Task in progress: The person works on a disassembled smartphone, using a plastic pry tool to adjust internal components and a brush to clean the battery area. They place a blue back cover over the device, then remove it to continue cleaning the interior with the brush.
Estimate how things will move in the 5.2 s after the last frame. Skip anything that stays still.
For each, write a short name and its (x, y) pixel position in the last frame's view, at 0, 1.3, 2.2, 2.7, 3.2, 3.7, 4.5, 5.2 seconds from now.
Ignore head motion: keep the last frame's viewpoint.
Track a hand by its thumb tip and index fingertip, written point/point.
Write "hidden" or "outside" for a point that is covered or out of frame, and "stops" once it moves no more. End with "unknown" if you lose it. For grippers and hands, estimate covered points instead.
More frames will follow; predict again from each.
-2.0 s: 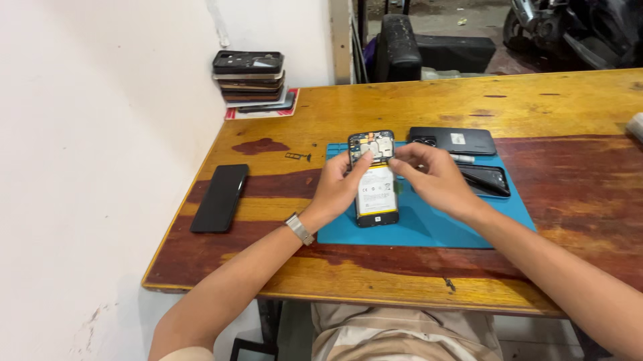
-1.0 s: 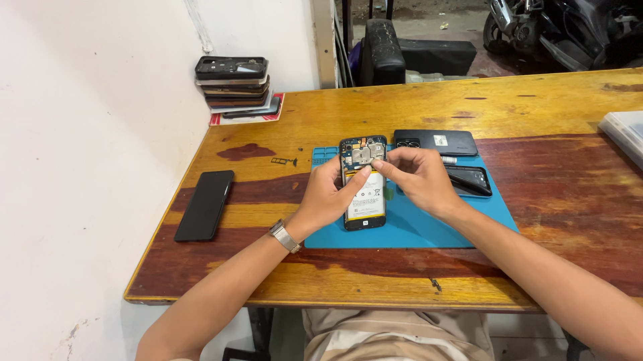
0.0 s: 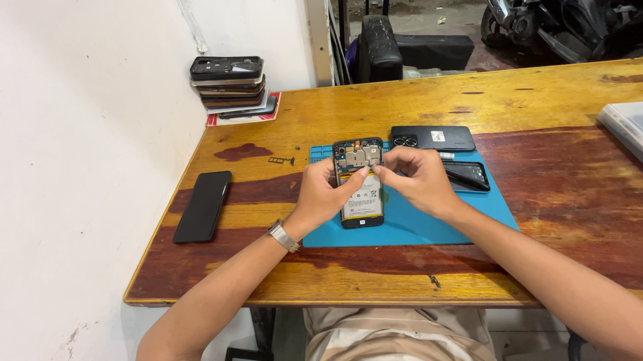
left hand: (364, 173)/(366, 168) (369, 179)/(367, 167) (365, 180)/(368, 170) (360, 168)/(366, 164) (350, 165)/(363, 172) (363, 174)/(367, 170) stops
right hand: (377, 170)/(378, 173) (377, 167)/(379, 171) (375, 168)/(386, 178) (382, 159)/(378, 170) (375, 172)/(374, 167) (375, 170)/(370, 164) (379, 165)/(383, 173) (383, 158)/(380, 167)

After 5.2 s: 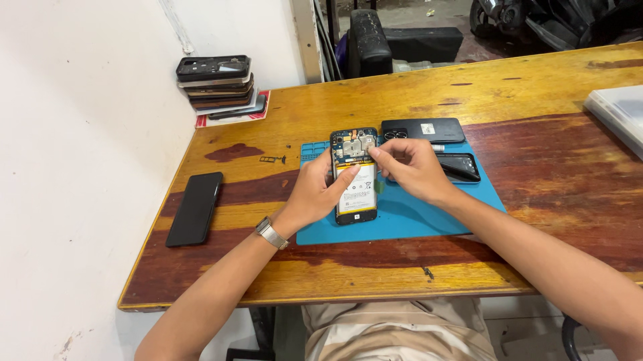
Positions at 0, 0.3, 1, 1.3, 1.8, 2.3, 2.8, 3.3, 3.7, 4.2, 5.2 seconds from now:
right hand: (374, 153)/(371, 162) (374, 154)/(373, 163) (367, 171)/(368, 160) (367, 170)/(371, 160) (367, 171)/(371, 159) (367, 170)/(372, 158) (372, 161)/(379, 154) (371, 164)/(368, 158) stops

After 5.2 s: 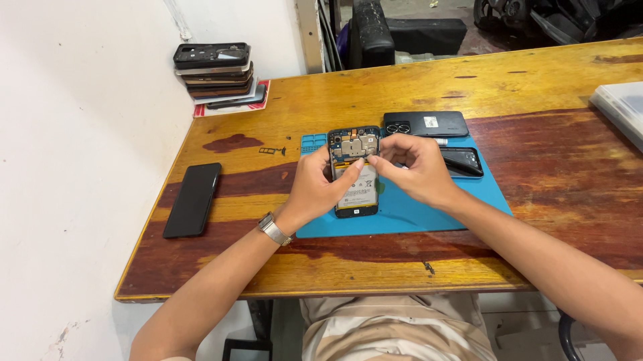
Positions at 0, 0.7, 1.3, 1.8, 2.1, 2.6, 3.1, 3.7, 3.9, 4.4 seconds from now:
left hand: (359, 165)/(359, 152) (360, 163)/(359, 155) (356, 159)/(357, 149) (355, 159)/(359, 150) (355, 158)/(360, 150) (357, 159)/(361, 151) (356, 159)/(361, 148) (348, 156)/(357, 154) stops
right hand: (373, 163)/(371, 157) (373, 159)/(374, 159) (371, 153)/(368, 153) (370, 156)/(376, 163) (371, 156)/(371, 159) (373, 155)/(373, 160) (373, 153)/(370, 159) (374, 155)/(372, 159) (379, 146)/(372, 160) (372, 155)/(378, 169)

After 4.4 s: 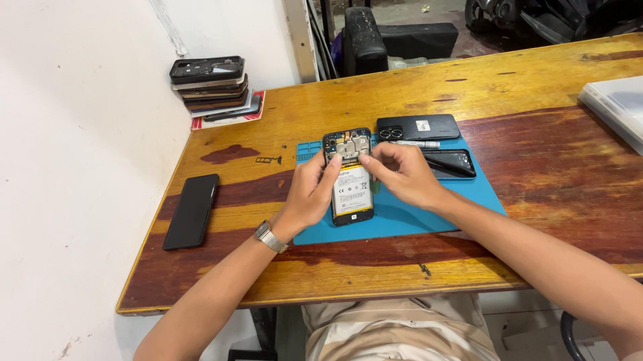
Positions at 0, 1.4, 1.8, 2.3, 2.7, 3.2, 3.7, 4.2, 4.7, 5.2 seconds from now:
disassembled smartphone: (350, 176) (348, 193) (362, 201) stops
blue phone back cover: (443, 163) (443, 163) (443, 163) (443, 163) (443, 163) (443, 163) (443, 163) (443, 163) (432, 159) (424, 157)
red-handled metal tool: hidden (393, 158) (393, 158) (393, 158) (399, 164) (399, 152) (432, 137) hidden hidden hidden
black-handled brush: (436, 161) (436, 161) (436, 161) (436, 161) (436, 161) (436, 161) (436, 161) (434, 137) stops
left hand: (339, 159)/(349, 159) (330, 177)/(323, 159) (340, 225)/(330, 186) (346, 228)/(335, 187) (363, 225)/(359, 183) (365, 231)/(365, 194) stops
right hand: (363, 160)/(370, 173) (369, 223)/(350, 176) (382, 229)/(358, 185) (379, 173)/(380, 158) (413, 173)/(416, 168) (421, 150)/(421, 147) (437, 134)/(446, 126) (425, 143)/(426, 139) (434, 161)/(446, 145) (432, 157)/(440, 144)

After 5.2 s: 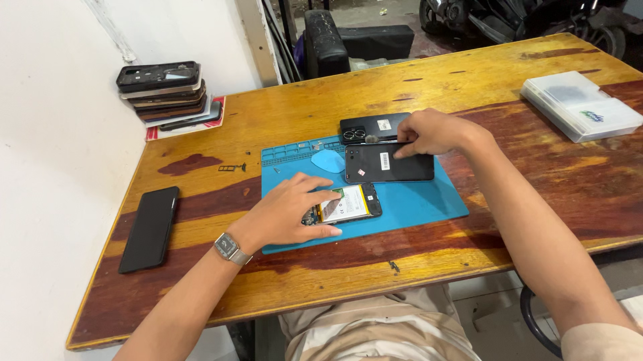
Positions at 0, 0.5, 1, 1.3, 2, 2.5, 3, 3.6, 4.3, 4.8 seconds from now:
disassembled smartphone: (339, 206) (339, 206) (339, 206) (306, 221) (328, 212) (329, 210) (332, 207) (330, 189) (329, 194) (325, 180)
blue phone back cover: (389, 162) (365, 175) (351, 200) (337, 203) (325, 210) (326, 209) (330, 206) (328, 192) (327, 194) (323, 183)
left hand: (336, 236)/(336, 199) (333, 229)/(334, 202) (280, 190)/(296, 185) (302, 228)/(312, 181) (300, 246)/(298, 194) (301, 238)/(298, 191) (302, 238)/(299, 188) (308, 220)/(304, 176) (311, 223)/(303, 176) (310, 204)/(295, 176)
right hand: (400, 158)/(406, 146) (371, 183)/(367, 174) (351, 230)/(337, 183) (340, 238)/(322, 180) (354, 234)/(337, 185) (364, 232)/(337, 182) (370, 229)/(348, 179) (353, 200)/(348, 167) (362, 212)/(345, 167) (349, 185)/(348, 165)

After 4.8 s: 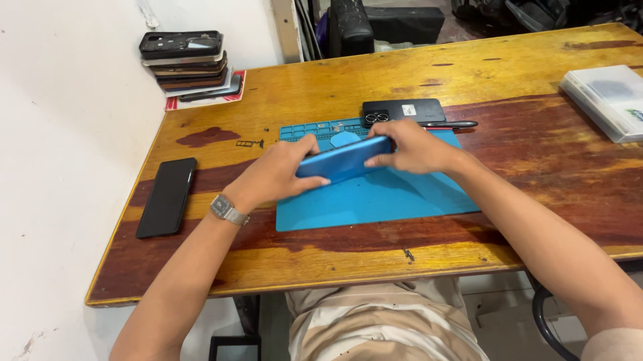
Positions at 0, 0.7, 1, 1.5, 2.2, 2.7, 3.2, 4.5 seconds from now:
disassembled smartphone: (345, 159) (345, 150) (341, 157) (345, 151) (339, 147) (336, 149) (347, 147) (354, 168)
left hand: (326, 184)/(313, 155) (304, 124)/(303, 153) (309, 133)/(309, 156) (327, 155)/(321, 144) (329, 160)/(315, 137) (332, 169)/(310, 161) (327, 164)/(329, 150) (341, 169)/(338, 158)
right hand: (368, 167)/(367, 147) (371, 114)/(366, 139) (369, 121)/(367, 149) (358, 158)/(366, 143) (359, 157)/(360, 142) (362, 160)/(361, 142) (362, 165)/(367, 140) (349, 178)/(354, 164)

